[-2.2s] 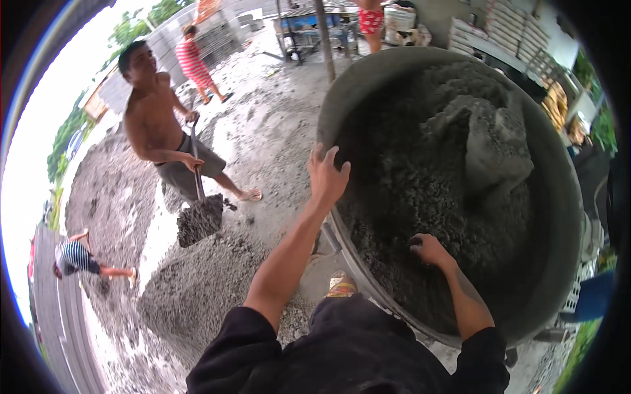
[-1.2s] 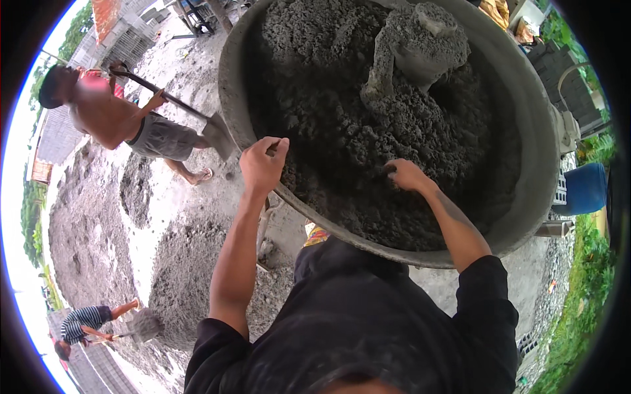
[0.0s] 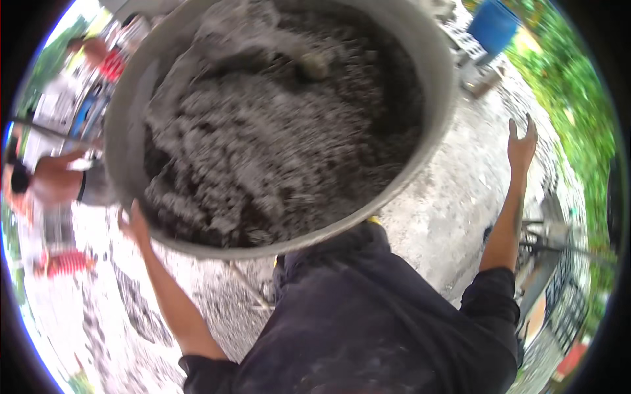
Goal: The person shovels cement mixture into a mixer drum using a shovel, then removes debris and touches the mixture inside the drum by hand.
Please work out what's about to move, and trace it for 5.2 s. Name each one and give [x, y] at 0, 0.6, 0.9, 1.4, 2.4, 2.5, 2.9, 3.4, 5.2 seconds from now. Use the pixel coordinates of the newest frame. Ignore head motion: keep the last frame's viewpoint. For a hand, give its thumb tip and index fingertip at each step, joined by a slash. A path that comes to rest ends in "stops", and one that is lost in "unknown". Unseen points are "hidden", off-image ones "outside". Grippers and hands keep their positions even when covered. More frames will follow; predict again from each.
left hand: [129, 212]/[113, 220] [146, 218]/[133, 212] [144, 221]/[131, 213] [145, 219]/[142, 213] [145, 221]/[145, 214] [146, 220]/[146, 214] [147, 213]/[148, 208] [157, 207]/[156, 206] [148, 223]/[149, 222]
right hand: [507, 110]/[524, 103] [339, 118]/[345, 87] [373, 83]/[382, 61] [333, 131]/[335, 123] [263, 216]/[255, 206] [265, 218]/[254, 208] [271, 207]/[265, 203] [275, 186]/[275, 197] [254, 210]/[249, 198]

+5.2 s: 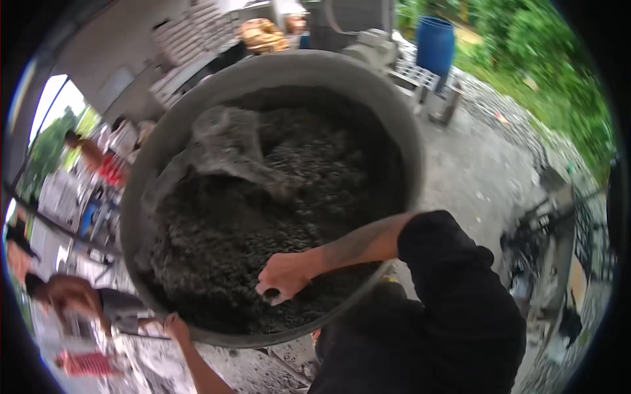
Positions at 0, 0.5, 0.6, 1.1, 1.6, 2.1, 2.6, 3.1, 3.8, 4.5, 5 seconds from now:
left hand: [176, 304]/[176, 303] [172, 291]/[171, 289] [168, 297]/[167, 297] [174, 295]/[173, 296] [185, 300]/[186, 302] [188, 293]/[186, 292] [188, 292]/[187, 291] [184, 295]/[184, 292] [183, 298]/[184, 296] [185, 293]/[187, 293] [192, 289]/[192, 289]
right hand: [276, 295]/[272, 284] [555, 110]/[577, 117] [473, 127]/[491, 116] [284, 212]/[277, 201] [244, 298]/[238, 287] [247, 283]/[245, 286] [266, 289]/[266, 289] [274, 284]/[274, 282] [284, 294]/[285, 290] [279, 242]/[279, 225] [305, 254]/[302, 243]

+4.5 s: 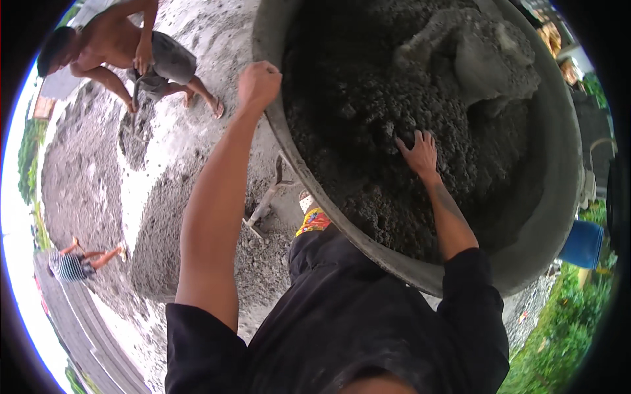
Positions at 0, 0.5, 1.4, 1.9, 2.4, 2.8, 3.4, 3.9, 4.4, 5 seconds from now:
metal shovel with D-grip handle: [263, 205] [263, 205] [263, 205] [263, 205] [263, 205] hidden hidden hidden [259, 211] [250, 244]
gray cement-coated lump: hidden [420, 176] [444, 179] [452, 133] [494, 127] [432, 153] hidden hidden hidden hidden
left hand: [278, 72]/[279, 72] [289, 75]/[287, 74] [250, 56]/[250, 55] unknown
right hand: [403, 139]/[420, 129] [413, 181]/[421, 170] [434, 186]/[439, 169] [439, 132]/[446, 113] [493, 125]/[497, 114] [429, 157]/[429, 149] [535, 341]/[542, 348] [487, 257]/[495, 243] [459, 259]/[462, 246] [463, 241]/[468, 233]

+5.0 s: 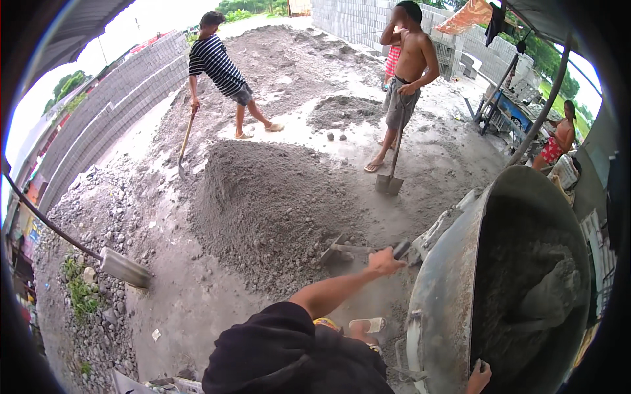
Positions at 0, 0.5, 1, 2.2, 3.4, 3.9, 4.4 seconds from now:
metal shovel with D-grip handle: [355, 250] [320, 296] [327, 289] [295, 276] [316, 275] [311, 274] [310, 279]
left hand: [402, 260]/[388, 254] [334, 302]/[327, 290] [331, 290]/[324, 272] [298, 267]/[291, 264] [309, 254]/[303, 256] [312, 255]/[304, 255] [314, 259]/[306, 259]
right hand: [480, 359]/[481, 361] [479, 347]/[482, 345] stops

